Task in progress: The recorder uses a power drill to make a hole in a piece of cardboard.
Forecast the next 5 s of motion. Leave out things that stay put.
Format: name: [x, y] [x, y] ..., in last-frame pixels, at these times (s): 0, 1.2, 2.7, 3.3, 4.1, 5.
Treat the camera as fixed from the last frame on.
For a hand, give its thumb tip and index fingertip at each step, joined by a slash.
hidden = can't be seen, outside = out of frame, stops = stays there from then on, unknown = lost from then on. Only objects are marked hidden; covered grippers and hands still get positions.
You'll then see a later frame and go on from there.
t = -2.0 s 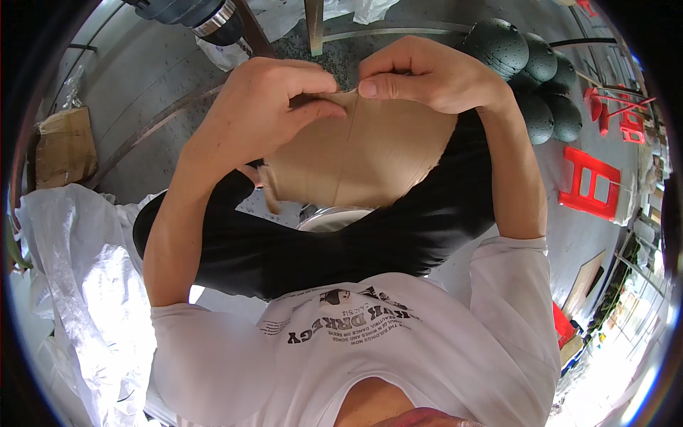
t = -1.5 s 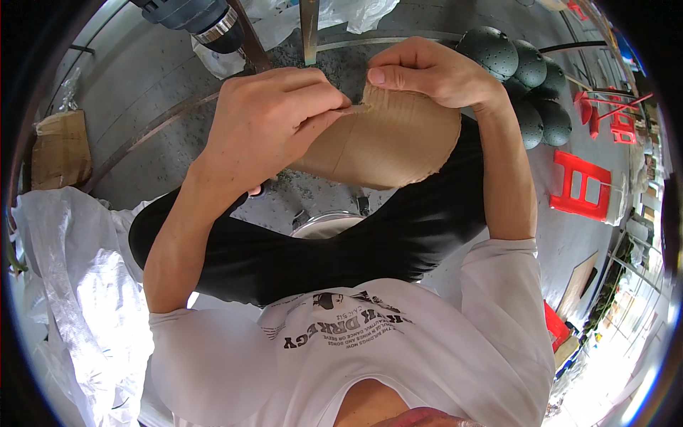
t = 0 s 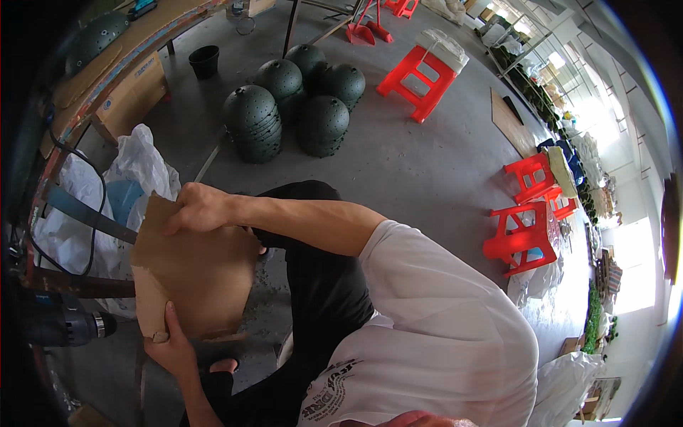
small brown cardboard piece: [184, 240] [165, 214] [189, 202] [221, 129] [216, 134] [181, 219]
large brown cardboard sheet: [197, 299] [178, 292] [139, 286] hidden hidden hidden
left hand: [166, 304]/[162, 303] [169, 307]/[163, 305] [147, 289]/[141, 286] unknown
right hand: [169, 231]/[183, 225] [165, 207]/[175, 211] [172, 180]/[179, 187] [229, 104]/[228, 106] [215, 119]/[218, 123] [179, 203]/[187, 212]

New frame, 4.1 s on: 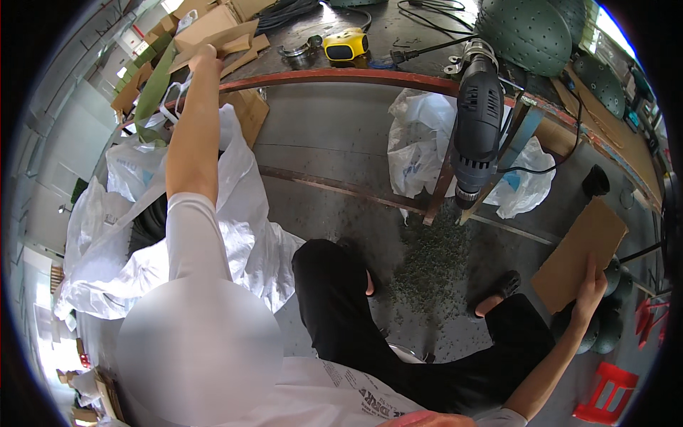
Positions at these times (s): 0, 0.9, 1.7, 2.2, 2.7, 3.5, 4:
small brown cardboard piece: [578, 256] [534, 256] [511, 268] [506, 266] [482, 292] [503, 270] [498, 264]
left hand: [203, 42]/[197, 46] [455, 268]/[501, 214] [484, 282]/[496, 257] [475, 264]/[483, 249] [483, 275]/[485, 263] [486, 266]/[481, 261] [486, 257]/[480, 240]
right hand: [590, 254]/[584, 253] [549, 255]/[536, 258] [530, 282]/[509, 286] [523, 286]/[517, 278] [499, 287]/[504, 273] [543, 268]/[522, 261] [501, 276]/[503, 262]

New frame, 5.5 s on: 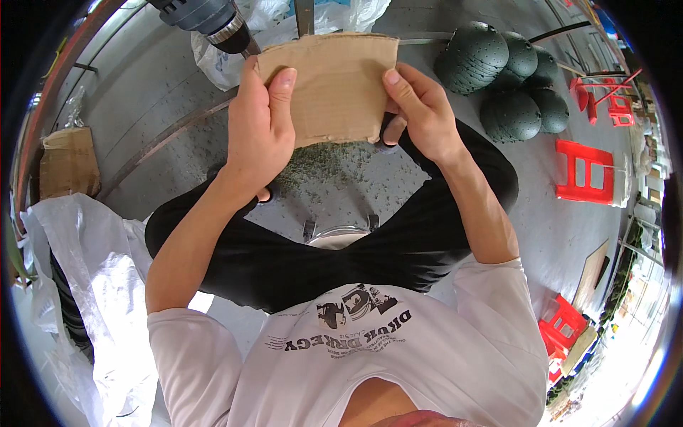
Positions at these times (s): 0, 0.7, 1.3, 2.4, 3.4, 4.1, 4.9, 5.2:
small brown cardboard piece: [333, 89] [324, 156] [305, 146] [339, 86] [342, 86] [338, 76] [353, 76] [359, 77]
left hand: [294, 74]/[284, 63] [319, 116]/[312, 96] [305, 82]/[289, 106] [306, 92]/[307, 92] [298, 83]/[305, 74] [305, 77]/[298, 76] [317, 64]/[316, 75] [315, 80]/[313, 78]
right hand: [389, 66]/[362, 78] [353, 120]/[359, 124] [343, 114]/[347, 117] [384, 77]/[368, 80] [388, 80]/[368, 72] [373, 79]/[368, 74] [390, 90]/[376, 73] [385, 85]/[373, 76]

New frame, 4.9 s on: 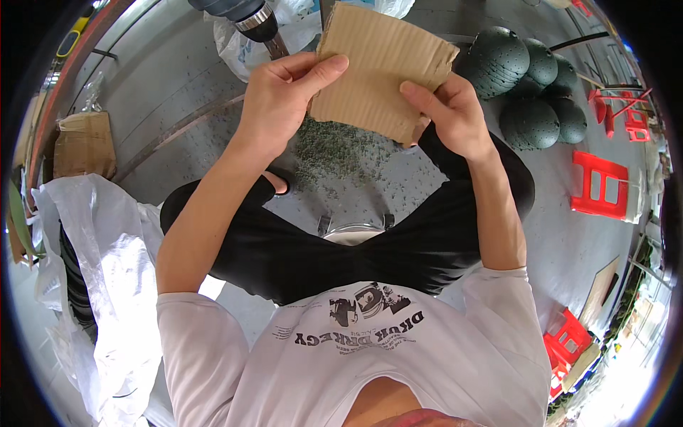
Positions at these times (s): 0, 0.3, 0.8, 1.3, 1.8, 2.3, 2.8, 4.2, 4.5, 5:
small brown cardboard piece: [379, 73] [384, 74] [401, 112] [393, 113] [379, 109] [369, 114] [362, 123] [348, 139] [350, 154] [345, 148]
left hand: [344, 58]/[342, 70] [341, 74]/[339, 72] [334, 89]/[354, 82] [310, 90]/[346, 97] [344, 108]/[343, 96] [350, 88]/[347, 74] [354, 84]/[340, 89] [344, 101]/[328, 99] [351, 128]/[328, 126] [348, 125]/[318, 123]
right hand: [414, 89]/[400, 72] [409, 83]/[398, 74] [446, 94]/[426, 89] [445, 101]/[428, 111] [452, 109]/[405, 98] [381, 107]/[377, 105] [371, 110]/[368, 112] [364, 118]/[371, 125] [368, 134]/[373, 141] [370, 127]/[376, 136]

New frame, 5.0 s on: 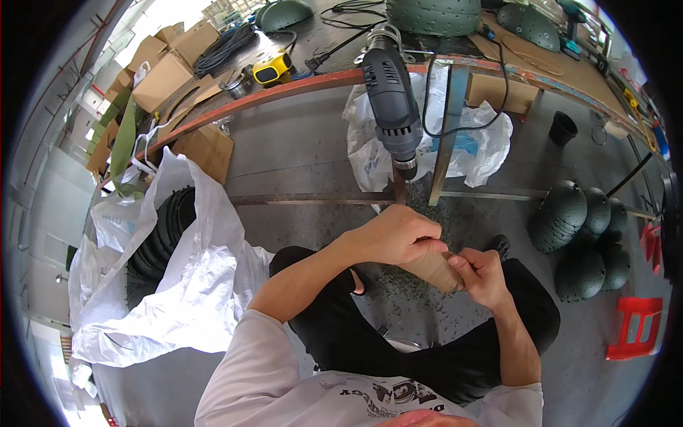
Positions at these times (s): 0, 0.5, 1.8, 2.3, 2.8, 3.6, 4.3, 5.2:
small brown cardboard piece: [433, 269] [442, 232] [466, 251] [466, 245] [475, 230] [464, 235] [455, 243] [459, 239]
left hand: [441, 254]/[423, 247] [430, 231]/[429, 223] [441, 255]/[461, 237] [438, 252]/[454, 241] [458, 253]/[455, 242] [455, 240]/[452, 228] [449, 231]/[444, 231] [448, 226]/[446, 227]
right hand: [453, 260]/[454, 268] [467, 241]/[462, 249] [471, 270]/[473, 251] [468, 268]/[469, 251] [477, 250]/[478, 248] [477, 239]/[473, 238] [463, 250]/[459, 250] [465, 247]/[460, 263]

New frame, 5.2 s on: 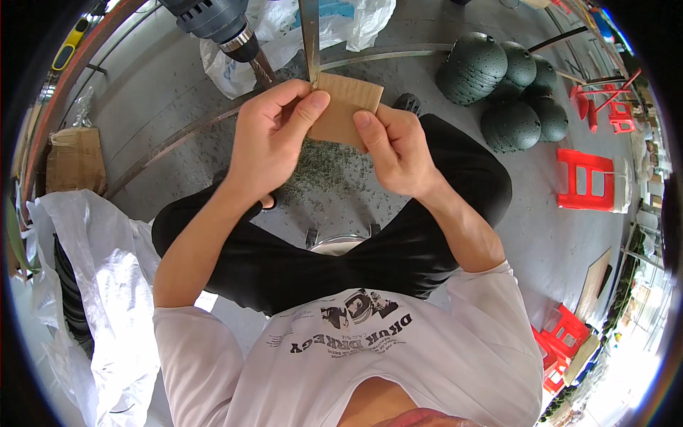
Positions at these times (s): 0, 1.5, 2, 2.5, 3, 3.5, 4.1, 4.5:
small brown cardboard piece: [344, 109] [353, 159] [307, 183] [264, 175] [250, 154] [240, 170] [230, 197] [222, 204]
left hand: [320, 97]/[321, 99] [337, 139]/[350, 127] [289, 163]/[296, 153] [251, 154]/[251, 161] [233, 152]/[237, 155] [225, 164]/[237, 160] [213, 189]/[226, 174] [200, 199]/[214, 182]
right hand: [356, 117]/[358, 139] [369, 112]/[343, 155] [316, 160]/[328, 162] [274, 158]/[271, 158] [264, 146]/[270, 149] [241, 147]/[239, 142] [232, 167]/[225, 158] [224, 192]/[221, 171]

